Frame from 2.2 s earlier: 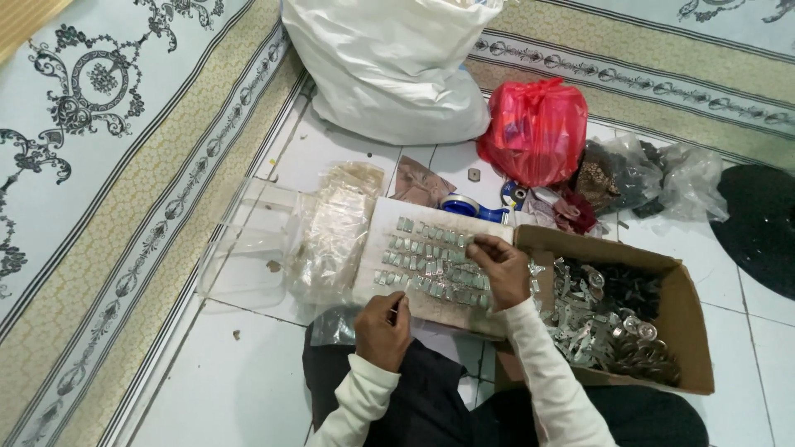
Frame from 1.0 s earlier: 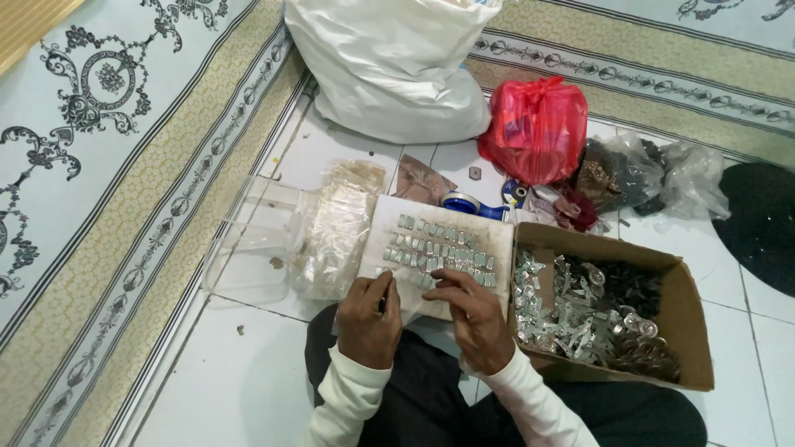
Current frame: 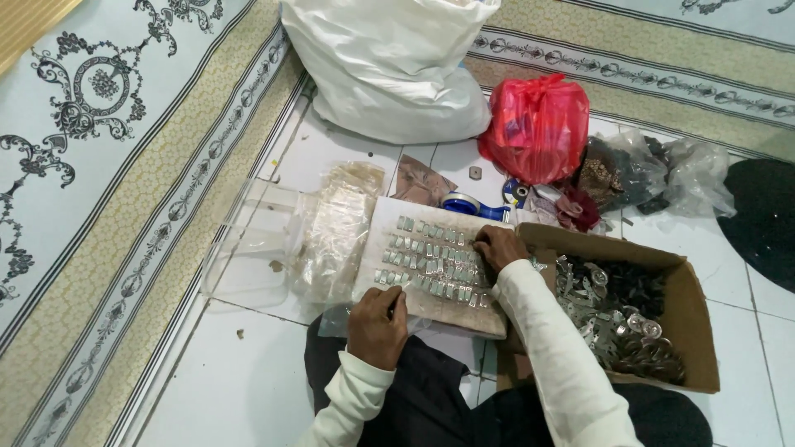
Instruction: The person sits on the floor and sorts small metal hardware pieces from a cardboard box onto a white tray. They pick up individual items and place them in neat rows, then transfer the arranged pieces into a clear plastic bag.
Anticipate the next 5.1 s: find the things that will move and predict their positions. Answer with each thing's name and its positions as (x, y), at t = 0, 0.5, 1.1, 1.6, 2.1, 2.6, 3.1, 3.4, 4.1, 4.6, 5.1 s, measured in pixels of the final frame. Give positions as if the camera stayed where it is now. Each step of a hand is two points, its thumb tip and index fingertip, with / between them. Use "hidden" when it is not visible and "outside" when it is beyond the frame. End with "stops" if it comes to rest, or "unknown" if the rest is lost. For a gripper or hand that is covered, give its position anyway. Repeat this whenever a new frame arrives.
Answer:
small silver metal clips: (473, 241) (466, 237) (461, 239) (423, 290) hidden hidden hidden hidden hidden hidden hidden
small silver metal clips: (445, 233) (445, 233) (445, 233) (445, 233) (445, 233) (445, 233) (452, 236) (458, 239) (437, 252) hidden hidden
left hand: (402, 297)/(401, 288) (394, 297)/(396, 289) (404, 288)/(404, 284) (400, 281)/(400, 278) (393, 283)/(394, 280) (387, 291)/(390, 285) (388, 293)/(388, 285) (384, 293)/(387, 288) (394, 283)/(393, 282) (392, 280)/(393, 279) (385, 285)/(385, 283)
right hand: (476, 243)/(478, 242) (473, 245)/(463, 237) (454, 246)/(461, 229) (420, 291)/(421, 287) (454, 237)/(448, 231) (451, 253)/(439, 233) (461, 249)/(450, 234) (467, 247)/(456, 234) (434, 262)/(439, 247) (422, 267)/(415, 264) (447, 238)/(439, 231)

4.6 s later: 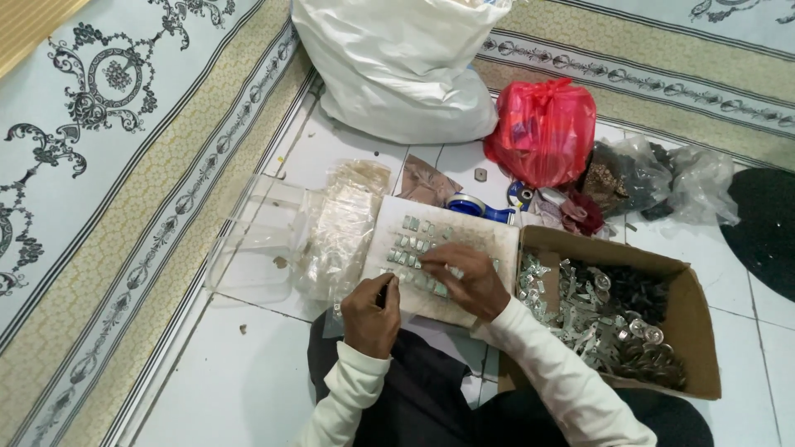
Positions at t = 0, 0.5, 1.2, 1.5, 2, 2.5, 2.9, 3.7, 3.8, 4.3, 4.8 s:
small clear plastic bag: (335, 323) (333, 322) (393, 310) (394, 311) (332, 322) (332, 321) (330, 320) (390, 309) stops
small silver metal clips: (429, 227) (429, 227) (427, 228) (432, 231) (426, 231) (395, 280) hidden hidden hidden hidden hidden
left hand: (394, 277)/(394, 276) (386, 282)/(387, 279) (383, 288)/(384, 281) (382, 288)/(382, 279) (384, 281)/(383, 278) (389, 277)/(389, 275) (384, 280)/(384, 277) (376, 286)/(377, 279) stops
right hand: (424, 264)/(417, 261) (448, 238)/(440, 231) (434, 236)/(423, 229) (439, 236)/(433, 229) (428, 236)/(426, 230) (403, 288)/(397, 288) (429, 223)/(412, 212) (429, 231)/(431, 228) (427, 231)/(430, 225) (432, 233)/(429, 229) (419, 235)/(420, 233)

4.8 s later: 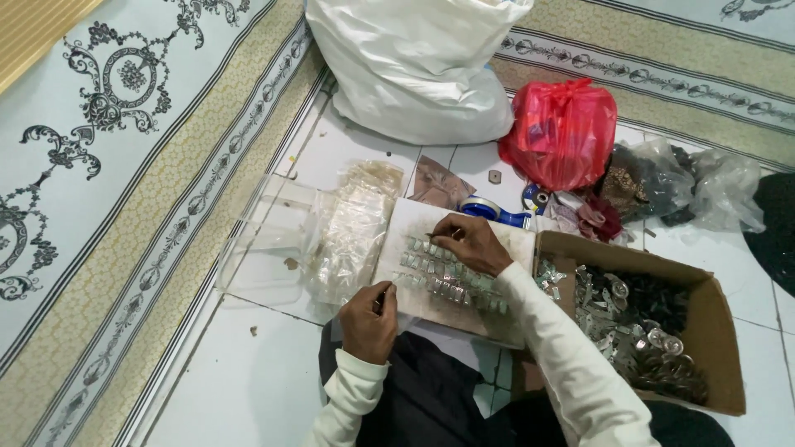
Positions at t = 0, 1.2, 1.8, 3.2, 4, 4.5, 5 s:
small clear plastic bag: (401, 319) (434, 330) (433, 333) (444, 333) (456, 332) (437, 335) (436, 336)
small silver metal clips: hidden (499, 266) (495, 267) (486, 293) hidden hidden hidden
left hand: (390, 289)/(392, 283) (424, 295)/(425, 291) (423, 302)/(423, 299) (442, 296)/(442, 294) (445, 294)/(447, 290) (422, 299)/(423, 293) (422, 301)/(423, 295)
right hand: (432, 241)/(434, 238) (513, 276)/(494, 264) (506, 279)/(494, 269) (492, 301)/(487, 291) (490, 268)/(482, 262) (485, 267)/(463, 261) (484, 267)/(472, 263)

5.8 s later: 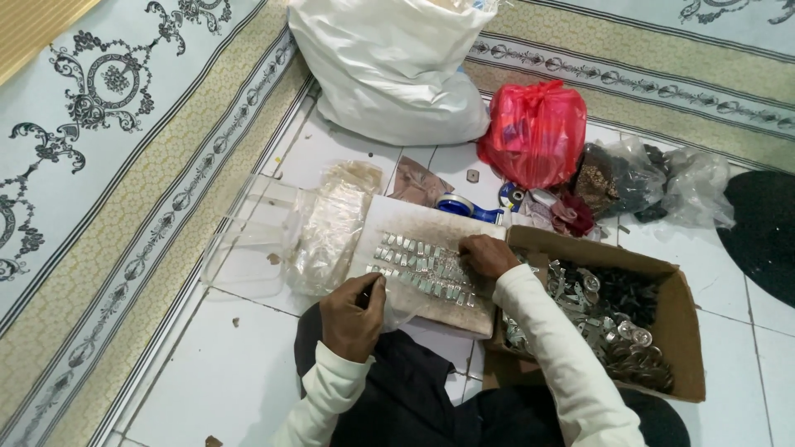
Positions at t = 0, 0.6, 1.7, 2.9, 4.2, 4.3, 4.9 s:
small clear plastic bag: (394, 313) (405, 310) (392, 309) (392, 312) (372, 308) stops
small silver metal clips: (461, 253) (410, 287) hidden hidden hidden hidden hidden
small silver metal clips: hidden hidden hidden hidden (403, 243) (410, 242) (419, 245)
left hand: (380, 279)/(383, 276) (397, 271)/(399, 268) (378, 277)/(379, 274) (378, 278)/(381, 275) (355, 280)/(359, 272) stops
right hand: (465, 257)/(463, 253) (418, 293)/(413, 290) (450, 256)/(433, 248) (441, 245)/(439, 237) (424, 250)/(398, 241) (420, 250)/(405, 241) (423, 254)/(417, 247)

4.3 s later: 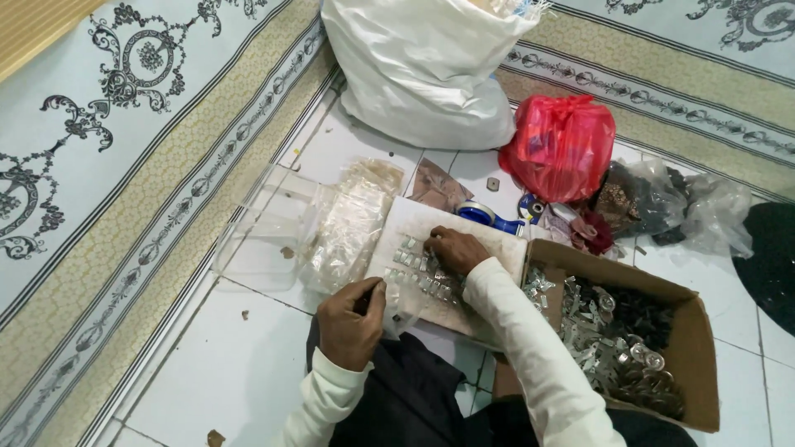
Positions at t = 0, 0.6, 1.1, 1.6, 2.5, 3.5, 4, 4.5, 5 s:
small clear plastic bag: (397, 315) (400, 316) (398, 315) (406, 316) (398, 313) (401, 310) (421, 316) (432, 318) (455, 320)
small silver metal clips: (427, 247) (436, 251) (440, 256) (435, 263) hidden hidden hidden hidden hidden
small silver metal clips: (409, 242) (409, 242) (409, 242) (409, 242) (409, 242) (421, 233) (431, 294) hidden hidden
left hand: (381, 286)/(384, 278) (385, 288)/(388, 280) (385, 288)/(387, 279) (395, 279)/(397, 277) (383, 287)/(385, 279) (386, 287)/(388, 278) (413, 280)/(416, 275) (426, 278)/(428, 273) (449, 281)/(451, 277)
right hand: (438, 256)/(423, 245) (440, 260)/(434, 252) (442, 258)/(442, 255) (437, 269)/(432, 253) (422, 245)/(404, 234) (423, 239)/(422, 233) (434, 290)/(430, 294) (501, 291)/(491, 288) (492, 292)/(491, 294)

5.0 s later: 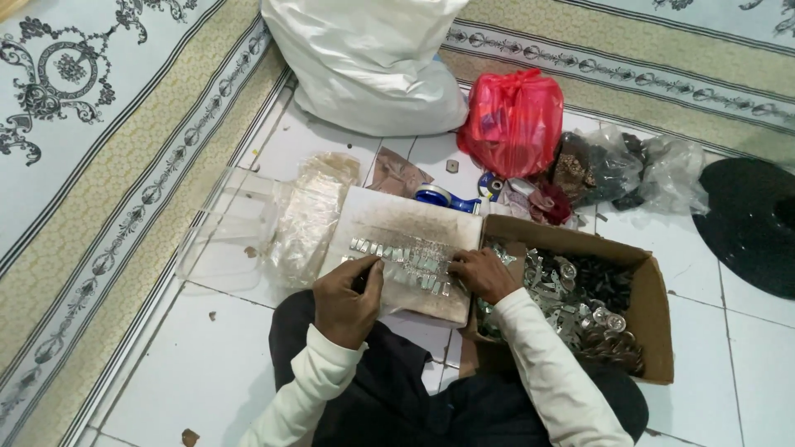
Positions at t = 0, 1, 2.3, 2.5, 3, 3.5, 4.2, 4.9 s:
small clear plastic bag: (388, 298) (391, 300) (386, 306) (383, 306) (381, 304) (385, 305) (380, 306) (373, 305)
left hand: (379, 261)/(382, 256) (386, 265)/(388, 262) (372, 270)/(376, 267) (369, 272)/(373, 269) (366, 271)/(370, 267) (373, 270)/(377, 267) (368, 270)/(372, 268) (358, 273)/(361, 270)
right hand: (453, 272)/(452, 274) (451, 280)/(449, 266) (445, 274)/(446, 272) (438, 264)/(438, 264) (434, 267)/(433, 264) (437, 263)/(434, 258) (421, 255)/(415, 252) (422, 267)/(416, 260)

